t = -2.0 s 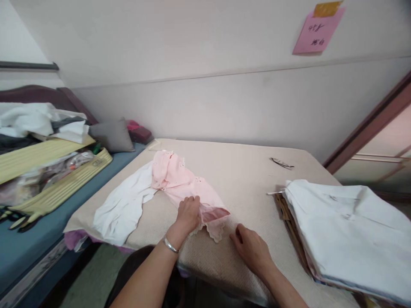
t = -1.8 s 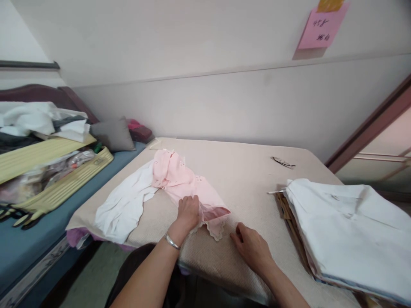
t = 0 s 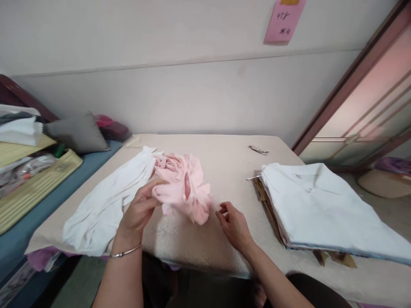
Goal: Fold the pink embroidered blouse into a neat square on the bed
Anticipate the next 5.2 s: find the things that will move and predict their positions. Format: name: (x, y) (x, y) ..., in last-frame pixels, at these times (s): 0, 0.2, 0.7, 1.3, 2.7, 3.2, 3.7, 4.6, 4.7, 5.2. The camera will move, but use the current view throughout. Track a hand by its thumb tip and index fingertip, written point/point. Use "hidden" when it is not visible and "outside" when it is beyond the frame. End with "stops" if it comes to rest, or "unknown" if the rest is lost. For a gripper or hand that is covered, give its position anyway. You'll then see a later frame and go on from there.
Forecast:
pink embroidered blouse: (183, 184) (184, 198) (185, 195) (189, 193) hidden hidden hidden (194, 87) (200, 162) (204, 187)
left hand: (164, 194)/(167, 184) (157, 197)/(161, 188) (158, 198)/(163, 190) (170, 200)/(168, 201) unknown
right hand: (218, 212)/(219, 208) (217, 214)/(217, 205) (213, 235)/(208, 222) (239, 207)/(237, 210) unknown

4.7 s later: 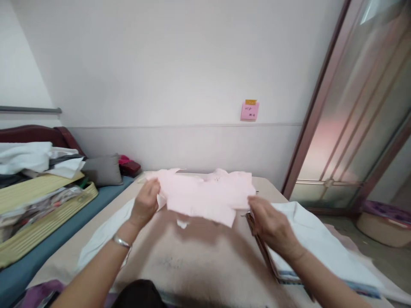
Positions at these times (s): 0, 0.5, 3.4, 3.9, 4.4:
pink embroidered blouse: (204, 193) (206, 219) (197, 218) (192, 218) (202, 218)
left hand: (154, 193)/(163, 183) (166, 246)/(172, 245) (161, 202)/(163, 202) (151, 203)/(148, 201) (189, 221)/(195, 214)
right hand: (258, 210)/(246, 203) (247, 259)/(240, 256) (181, 178)/(184, 179) (172, 180)/(173, 181) (194, 184)/(195, 184)

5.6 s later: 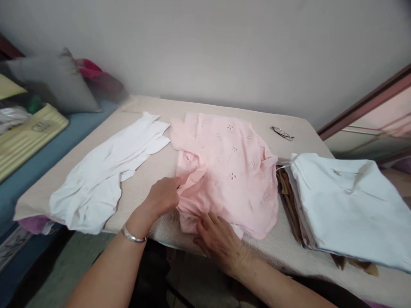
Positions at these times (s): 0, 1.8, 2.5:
pink embroidered blouse: (225, 174) (215, 177) (218, 180)
left hand: (176, 194)/(179, 193) (188, 218)/(187, 206) (198, 205)/(193, 204)
right hand: (198, 239)/(198, 227) (222, 144)/(225, 141) (231, 169)/(223, 160)

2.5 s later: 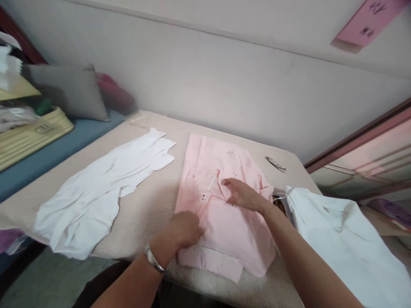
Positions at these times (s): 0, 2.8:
pink embroidered blouse: (222, 205) (213, 191)
left hand: (202, 232)/(195, 229) (194, 251)/(193, 239)

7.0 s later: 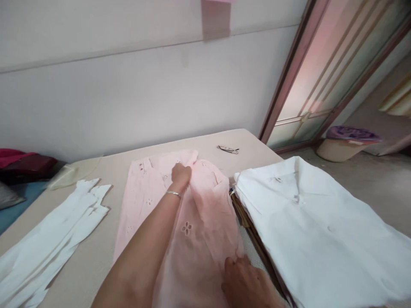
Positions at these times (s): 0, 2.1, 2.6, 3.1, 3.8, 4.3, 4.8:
pink embroidered blouse: (180, 231) (160, 229) (161, 236) (156, 236) (156, 238) stops
left hand: (190, 171)/(187, 170) (205, 174)/(204, 173) (165, 172)/(168, 173) (126, 178)/(125, 181) unknown
right hand: (236, 278)/(229, 278) (190, 290)/(184, 288) (192, 299)/(182, 289) (195, 307)/(182, 290) outside/(183, 292) outside/(182, 298) (217, 264)/(220, 271)

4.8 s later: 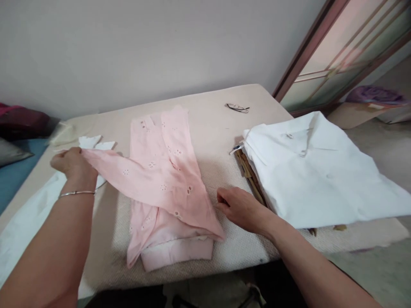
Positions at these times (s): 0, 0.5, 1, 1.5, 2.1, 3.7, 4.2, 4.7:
pink embroidered blouse: (164, 186) (165, 188) (164, 189) (168, 183) (166, 184) (161, 175) (172, 166) (170, 164)
right hand: (220, 202)/(222, 206) (202, 224)/(200, 226) (190, 233)/(188, 225) (197, 229)/(193, 211) (196, 215)/(194, 215) unknown

